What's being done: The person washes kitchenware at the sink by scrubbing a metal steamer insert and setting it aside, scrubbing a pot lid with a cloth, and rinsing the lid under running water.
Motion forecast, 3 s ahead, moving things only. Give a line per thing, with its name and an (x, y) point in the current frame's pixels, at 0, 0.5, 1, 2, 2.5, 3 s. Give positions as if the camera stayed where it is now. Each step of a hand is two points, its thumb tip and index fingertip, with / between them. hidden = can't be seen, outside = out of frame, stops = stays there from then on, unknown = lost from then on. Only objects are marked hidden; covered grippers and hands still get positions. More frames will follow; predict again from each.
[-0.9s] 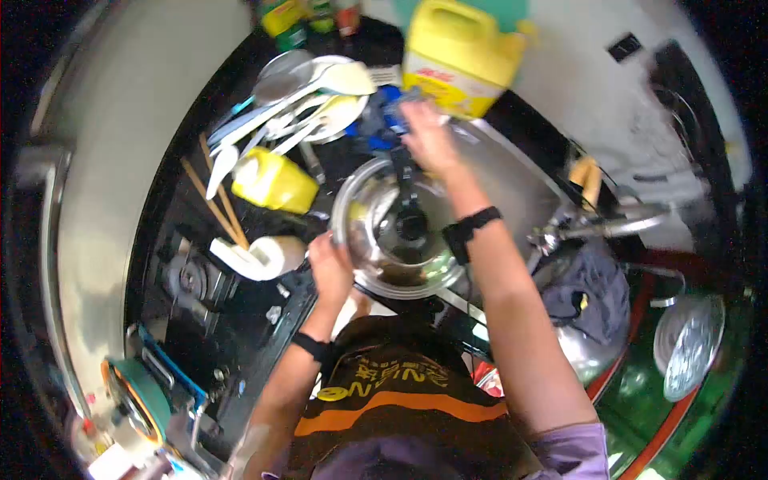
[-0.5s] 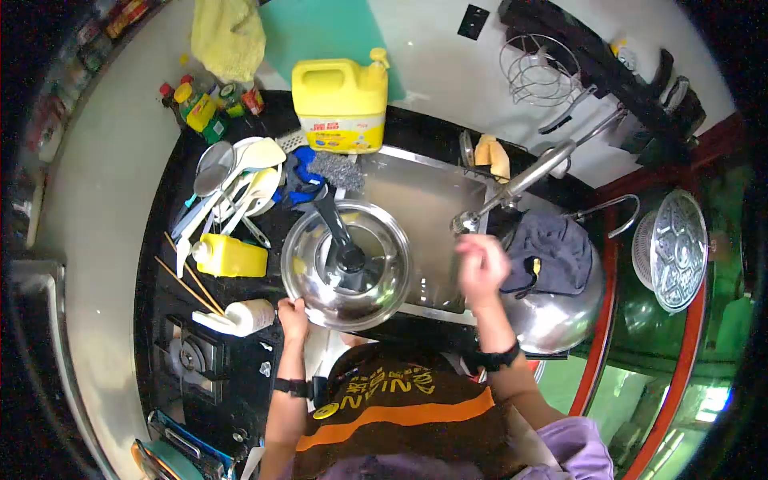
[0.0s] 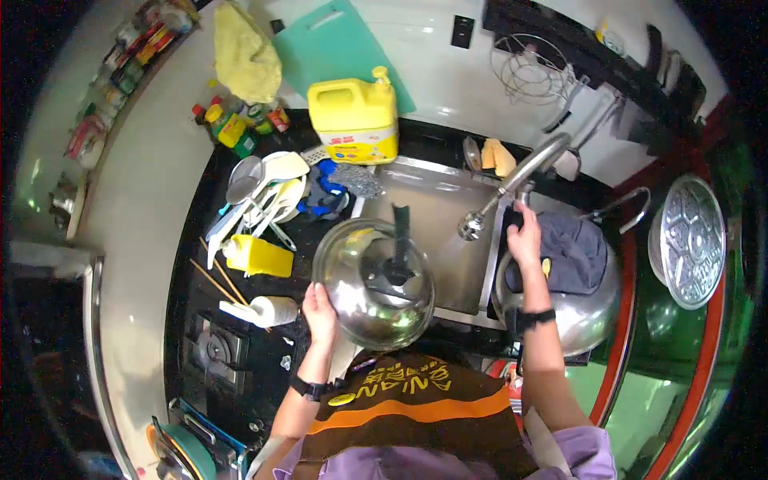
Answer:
steel pot lid with black handle: (374, 283) (421, 247) (430, 238) (402, 256) (391, 250) (431, 246)
flexible steel faucet spout: (516, 180) (503, 174) (501, 157) (507, 172) stops
left hand: (319, 285)/(326, 281) (375, 239)/(383, 235) (386, 223)/(396, 223) (345, 250)/(356, 249) (343, 246)/(352, 244) (389, 230)/(396, 235)
right hand: (513, 227)/(520, 201) (455, 205)/(457, 200) (450, 189)/(452, 183) (461, 205)/(463, 196) (460, 207)/(463, 199) (462, 212)/(464, 203)

